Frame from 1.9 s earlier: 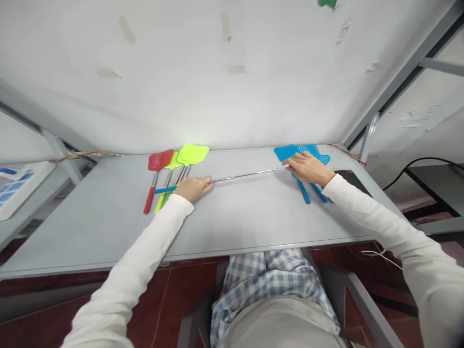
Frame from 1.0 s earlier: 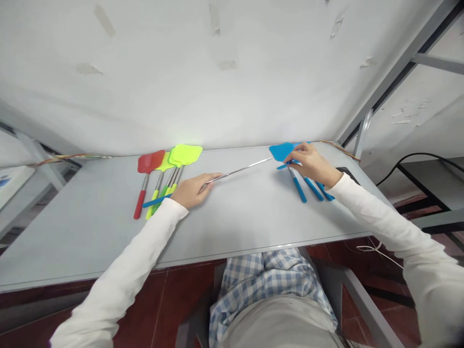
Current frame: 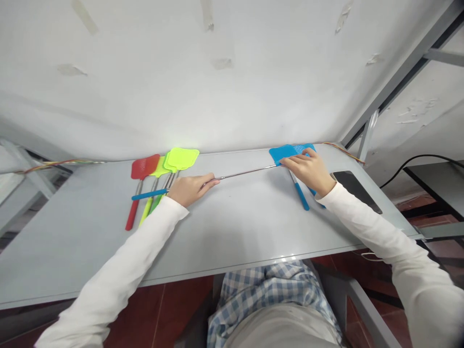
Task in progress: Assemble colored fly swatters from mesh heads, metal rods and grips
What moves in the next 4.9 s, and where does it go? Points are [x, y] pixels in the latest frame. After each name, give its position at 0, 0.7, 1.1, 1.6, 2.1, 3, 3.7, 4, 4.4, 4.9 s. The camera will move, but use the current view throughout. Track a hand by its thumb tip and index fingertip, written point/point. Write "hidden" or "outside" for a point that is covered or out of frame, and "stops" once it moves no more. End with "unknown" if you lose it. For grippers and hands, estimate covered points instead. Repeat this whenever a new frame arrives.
blue telescopic fly swatter: [231, 176] [229, 180] [233, 178] [216, 193] [243, 185] [266, 184] [255, 175] [255, 172] [259, 178] [262, 183]
left hand: [218, 182]/[209, 185] [243, 181]/[241, 178] [251, 180]/[253, 176] [261, 185]/[259, 181] [241, 191]/[239, 188] [257, 193]/[250, 191] [207, 191]/[199, 196] [192, 196]/[184, 200] [205, 194]/[200, 193] [243, 189]/[239, 188]
right hand: [288, 163]/[283, 166] [290, 165]/[284, 171] [289, 167]/[287, 175] [278, 179]/[272, 180] [293, 170]/[291, 171] [270, 185]/[274, 181] [298, 167]/[303, 167] [302, 159]/[307, 158] [293, 175]/[301, 172] [262, 187]/[267, 181]

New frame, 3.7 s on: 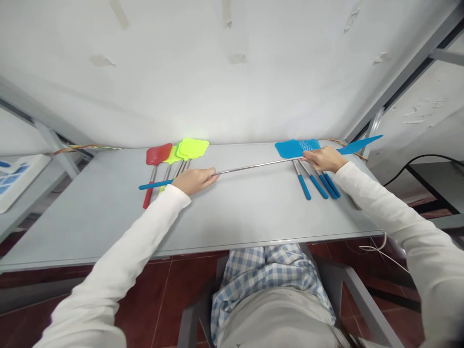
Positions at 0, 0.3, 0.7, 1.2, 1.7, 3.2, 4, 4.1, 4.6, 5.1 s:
blue telescopic fly swatter: [261, 164] [261, 162] [264, 169] [267, 173] [257, 173] [266, 169] [251, 171] [248, 169] [221, 166] [247, 171]
left hand: [216, 177]/[209, 181] [202, 181]/[194, 185] [214, 181]/[209, 180] [249, 178]/[245, 177] [241, 174]/[237, 174] [242, 177]/[235, 177] [209, 179]/[200, 183] [203, 178]/[193, 185] [192, 169]/[179, 174] [182, 178]/[177, 177]
right hand: [301, 159]/[307, 161] [306, 152]/[310, 152] [296, 167]/[304, 165] [267, 176]/[271, 172] [288, 170]/[286, 175] [271, 169]/[274, 169] [306, 151]/[315, 162] [309, 151]/[317, 162] [300, 163]/[307, 161] [315, 162]/[324, 163]

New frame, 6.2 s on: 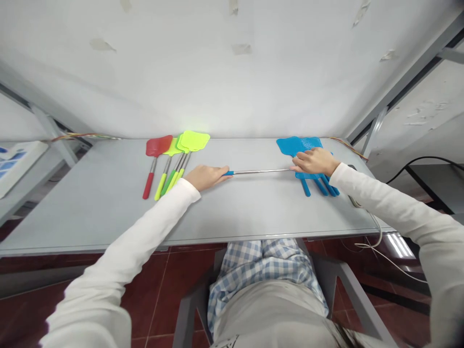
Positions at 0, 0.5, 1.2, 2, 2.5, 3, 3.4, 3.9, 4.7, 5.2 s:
blue telescopic fly swatter: [267, 171] [271, 175] [270, 168] [272, 157] [285, 158] [289, 160] stops
neon yellow telescopic fly swatter: [186, 159] [186, 159] [186, 159] [186, 159] [186, 156] [209, 161] [254, 168] [262, 168] [277, 170] [265, 167]
left hand: [231, 177]/[223, 175] [254, 185]/[248, 184] [253, 187]/[244, 196] [273, 181]/[273, 189] [189, 171]/[185, 165] [205, 169]/[203, 166] [243, 173]/[245, 169] [262, 171]/[256, 170] [262, 177]/[257, 172] [220, 176]/[209, 178]
right hand: [289, 166]/[300, 163] [277, 161]/[289, 166] [301, 117]/[295, 138] [262, 159]/[263, 169] [284, 164]/[290, 161] [279, 167]/[279, 156] [267, 167]/[266, 166] [266, 169]/[268, 167] [266, 173]/[268, 170] [295, 166]/[298, 166]

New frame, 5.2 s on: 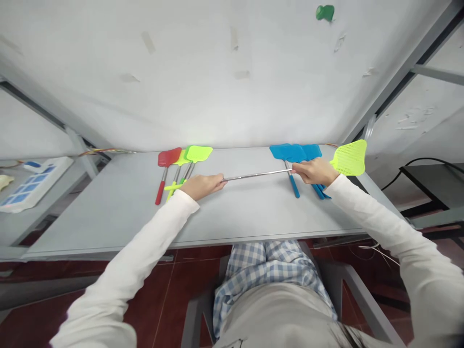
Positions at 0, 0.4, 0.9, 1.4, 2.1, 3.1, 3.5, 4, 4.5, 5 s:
neon yellow telescopic fly swatter: [265, 173] [263, 175] [254, 182] [246, 176] [254, 175] [261, 177] [269, 180] [261, 176] [259, 174] [263, 170]
left hand: [224, 182]/[215, 185] [247, 178]/[242, 179] [239, 186]/[233, 188] [222, 184]/[215, 187] [221, 183]/[216, 184] [219, 187]/[212, 186] [259, 188]/[253, 184] [250, 183]/[243, 182] [257, 179]/[248, 177] [260, 175]/[261, 170]
right hand: [293, 171]/[296, 172] [270, 177]/[277, 174] [284, 173]/[294, 172] [295, 168]/[300, 169] [293, 170]/[301, 171] [306, 172]/[316, 172] [271, 177]/[278, 179] [274, 177]/[273, 170] [278, 171]/[272, 173] [268, 171]/[269, 170]

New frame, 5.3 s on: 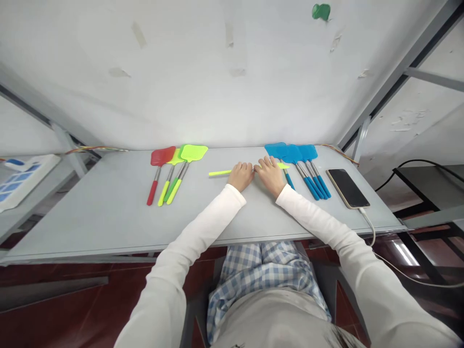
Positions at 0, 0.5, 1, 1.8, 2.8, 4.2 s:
neon yellow telescopic fly swatter: [252, 169] [252, 171] [252, 170] [252, 170] [243, 154] [236, 159]
left hand: [253, 171]/[250, 170] [248, 172]/[247, 173] [248, 171]/[248, 172] [251, 170]/[250, 171] [226, 158]/[223, 161] [219, 159]/[229, 156]
right hand: [258, 168]/[257, 169] [259, 171]/[255, 170] [258, 173]/[254, 171] [254, 173]/[256, 172] [266, 160]/[265, 153] [280, 162]/[267, 154]

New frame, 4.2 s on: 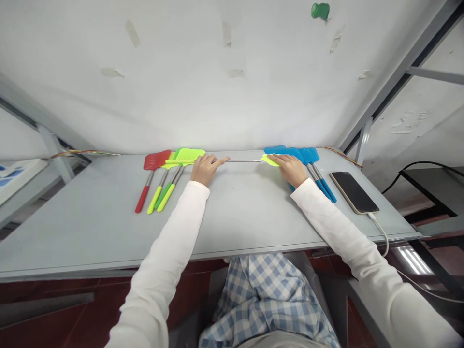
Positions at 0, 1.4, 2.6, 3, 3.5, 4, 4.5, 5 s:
neon yellow telescopic fly swatter: [236, 161] [246, 171] [266, 173] [272, 168] [271, 167] [264, 167] [267, 167] [263, 167]
left hand: [217, 162]/[228, 159] [235, 176]/[242, 173] [235, 178]/[228, 179] [226, 171]/[222, 174] [212, 175]/[208, 178] [191, 181]/[185, 186] [231, 175]/[228, 175] [232, 174]/[228, 176]
right hand: [282, 164]/[267, 156] [284, 169]/[273, 165] [280, 174]/[290, 172] [276, 169]/[286, 166] [288, 167]/[299, 165] [304, 156]/[314, 161] [277, 162]/[285, 168] [279, 167]/[284, 166]

